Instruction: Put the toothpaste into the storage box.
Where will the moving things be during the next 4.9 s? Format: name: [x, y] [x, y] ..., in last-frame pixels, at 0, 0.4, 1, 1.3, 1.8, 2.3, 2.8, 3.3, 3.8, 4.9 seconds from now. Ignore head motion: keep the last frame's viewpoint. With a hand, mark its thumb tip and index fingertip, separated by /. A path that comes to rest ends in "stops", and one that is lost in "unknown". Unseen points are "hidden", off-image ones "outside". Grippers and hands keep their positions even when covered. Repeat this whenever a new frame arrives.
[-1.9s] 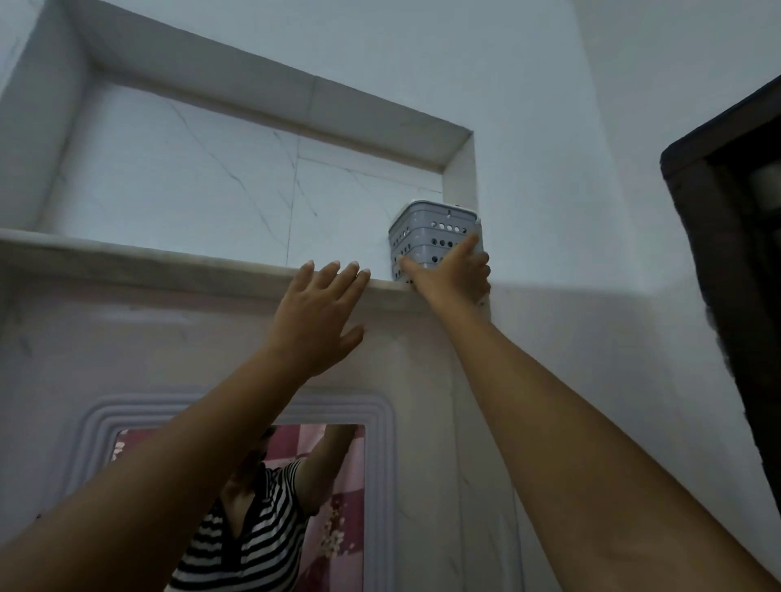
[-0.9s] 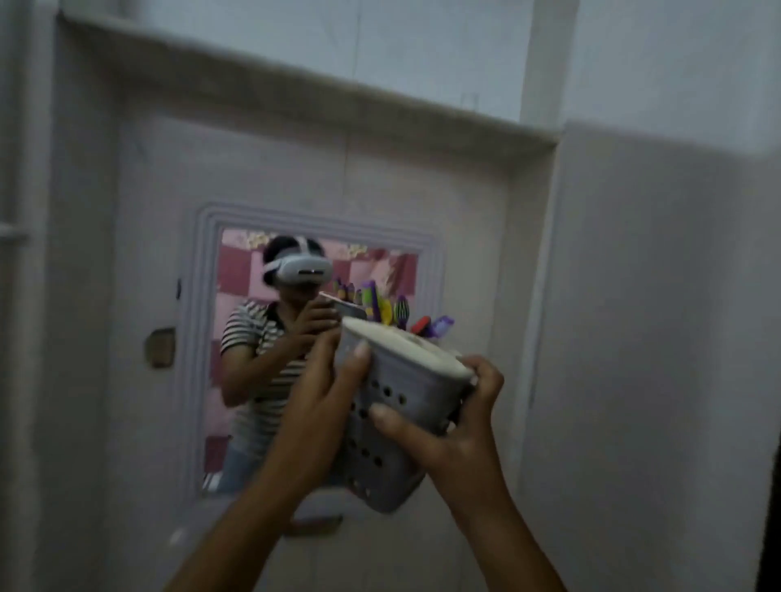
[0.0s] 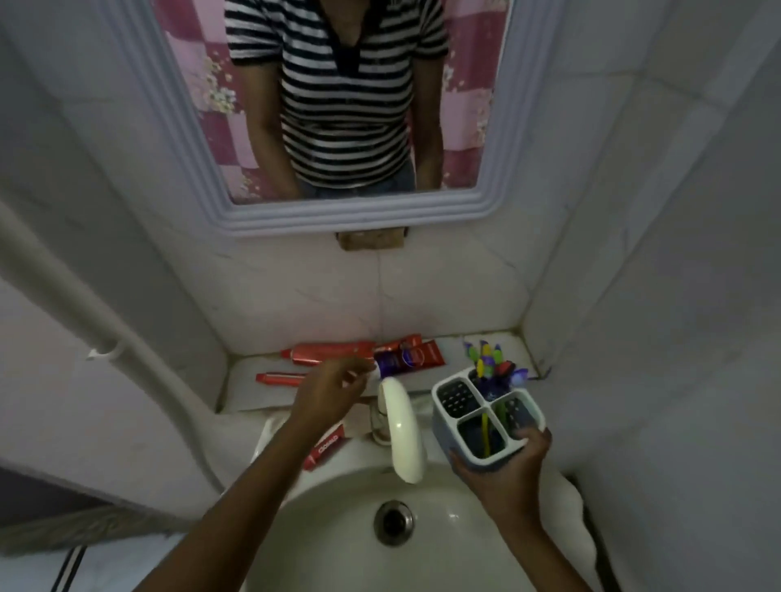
grey perforated storage box: [486, 421] [478, 418] [475, 419] [481, 420] [475, 419] [472, 418] [481, 423] [468, 417] [468, 418] [473, 413]
red and blue toothpaste tube: [408, 359] [420, 359] [424, 321] [457, 388] [448, 400] stops
large red Closeup toothpaste tube: [327, 353] [327, 353] [327, 353] [327, 353] [334, 348] [393, 307] [546, 393] [512, 398] stops
small red toothpaste tube: [397, 344] [397, 344] [397, 344] [397, 344] [397, 344] [397, 344] [397, 344] [400, 345] [424, 328] [458, 387]
narrow red Closeup toothpaste tube: hidden hidden [319, 438] [319, 438] [319, 438] [319, 438] [319, 438] [319, 438] [319, 438] [316, 423]
left hand: [365, 376]/[371, 365] [402, 375]/[405, 350] [431, 342]/[432, 330] [455, 392]/[452, 375] [354, 357]/[356, 344] [379, 294]/[383, 290] [518, 378]/[519, 375] [391, 362]/[395, 342] [428, 336]/[432, 313] [319, 390]/[312, 390]
right hand: [457, 455]/[494, 414] [433, 454]/[498, 405] [436, 449]/[508, 400] [437, 447]/[510, 398] [435, 452]/[511, 399] stops

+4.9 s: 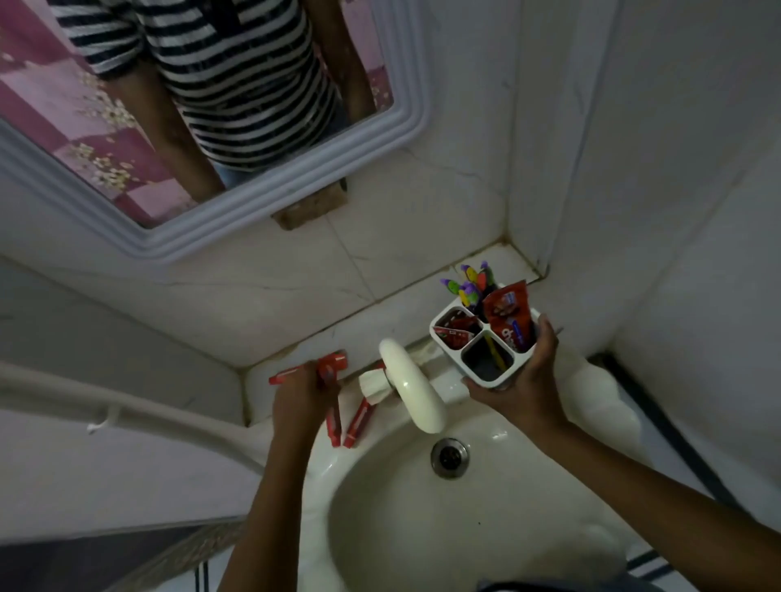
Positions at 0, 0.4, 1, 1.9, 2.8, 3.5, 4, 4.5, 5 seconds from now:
slim red toothpaste tube: [307, 369] [307, 369] [307, 369] [307, 369] [325, 314] [490, 365] [489, 370] stops
narrow red Closeup toothpaste tube: [332, 409] [418, 276] [449, 302] [460, 310] hidden hidden hidden hidden hidden
small red Colgate toothpaste tube: [360, 421] [360, 421] [360, 421] [360, 421] [360, 421] [360, 421] [361, 407] [331, 297] [474, 325]
left hand: [330, 373]/[325, 375] [423, 271]/[404, 262] [455, 312]/[449, 295] [451, 312]/[448, 308] [345, 329]/[334, 311] [443, 311]/[431, 305] [369, 411]/[360, 408] [355, 313]/[335, 284] [494, 337]/[479, 314]

